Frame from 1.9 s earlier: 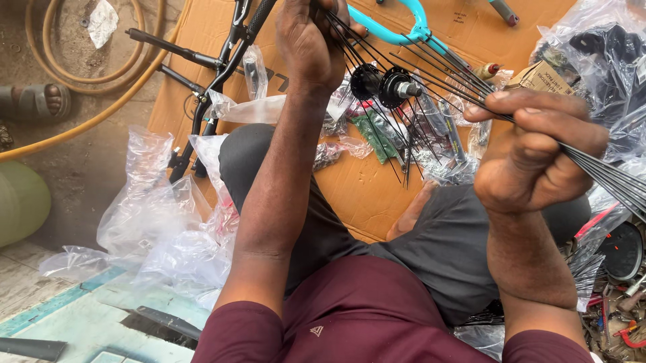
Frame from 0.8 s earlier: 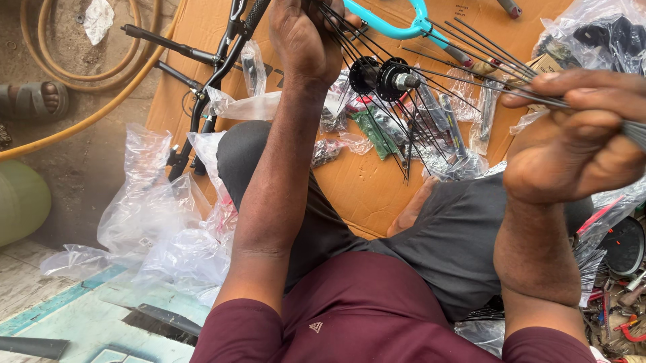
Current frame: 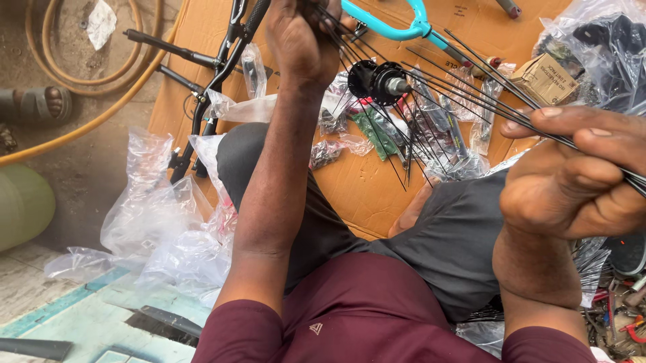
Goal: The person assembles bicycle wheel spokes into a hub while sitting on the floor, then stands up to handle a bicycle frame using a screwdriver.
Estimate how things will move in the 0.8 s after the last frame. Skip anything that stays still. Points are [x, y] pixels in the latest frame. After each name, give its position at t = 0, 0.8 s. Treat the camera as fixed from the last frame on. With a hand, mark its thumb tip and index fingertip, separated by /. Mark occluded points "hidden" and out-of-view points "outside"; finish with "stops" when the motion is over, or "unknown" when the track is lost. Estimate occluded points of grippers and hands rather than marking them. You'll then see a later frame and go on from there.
bundle of loose black spokes: [570, 141] [515, 120]
right hand: [596, 182]/[589, 139] [450, 104]/[458, 98]

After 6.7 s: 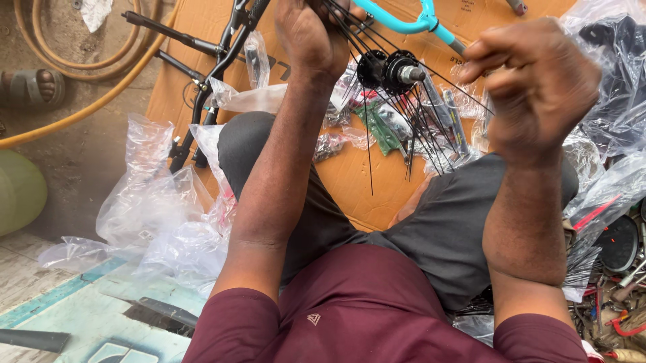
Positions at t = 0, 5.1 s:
black wheel hub with spokes: [388, 71] [395, 90]
bundle of loose black spokes: [525, 55] [553, 88]
left hand: outside [314, 0]/[342, 18]
right hand: [499, 61]/[496, 36] [556, 107]/[558, 73]

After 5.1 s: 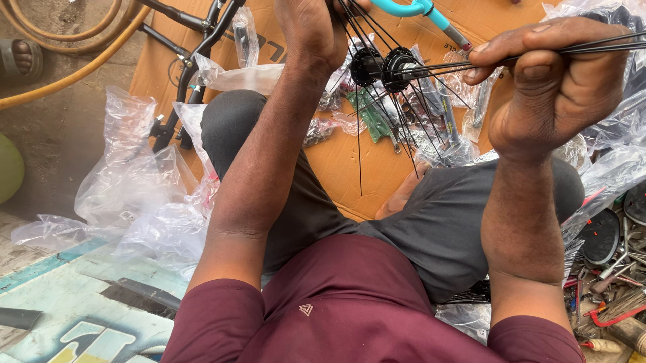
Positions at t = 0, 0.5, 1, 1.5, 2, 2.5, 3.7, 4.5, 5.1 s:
black wheel hub with spokes: [383, 69] [384, 69] [385, 69] [383, 67] [382, 63] [383, 71] [363, 67] [391, 127] [374, 95]
bundle of loose black spokes: [535, 54] [530, 51] [522, 38] [523, 42] [481, 56] [532, 97] hidden hidden hidden
right hand: [537, 73]/[541, 39] [513, 65]/[522, 27] [551, 24]/[532, 10] [545, 30]/[535, 19] [448, 78]/[440, 73] [574, 117]/[576, 79] [377, 188]/[398, 110] [432, 45]/[414, 60] [389, 24]/[391, 47]

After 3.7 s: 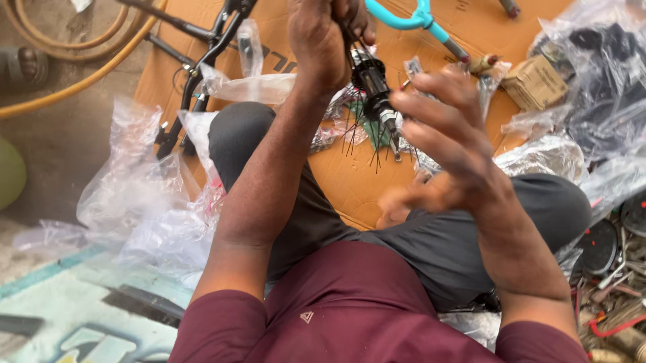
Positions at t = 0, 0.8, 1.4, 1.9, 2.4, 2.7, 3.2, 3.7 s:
black wheel hub with spokes: [369, 79] [396, 138] [380, 106] [389, 100] [385, 78] [374, 83] stops
left hand: outside/[335, 17] [475, 90]/[442, 109] [408, 51]/[402, 77] [432, 67]/[411, 86] [368, 20]/[375, 44] [333, 23]/[353, 42] [348, 30]/[369, 34] [386, 25]/[399, 27]
right hand: [383, 198]/[406, 124] [438, 61]/[419, 73] [395, 37]/[397, 59] [398, 29]/[393, 35] [401, 47]/[409, 22] [379, 91]/[384, 65] [397, 78]/[405, 72] [477, 31]/[453, 35]

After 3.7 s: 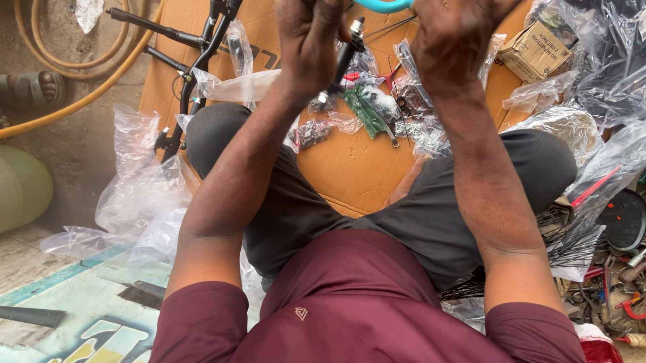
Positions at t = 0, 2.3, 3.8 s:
black wheel hub with spokes: [342, 61] [345, 54] [399, 27]
left hand: [330, 1]/[348, 3] outside/[337, 21] [387, 22]/outside
right hand: outside/[418, 7] [409, 45]/[400, 53] outside

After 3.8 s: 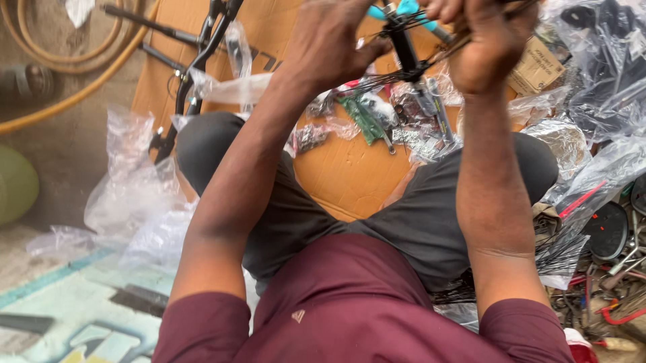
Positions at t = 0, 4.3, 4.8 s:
black wheel hub with spokes: [404, 46] [351, 40] [447, 194]
right hand: outside/[465, 8] [341, 123]/[352, 104] [607, 221]/[645, 221]

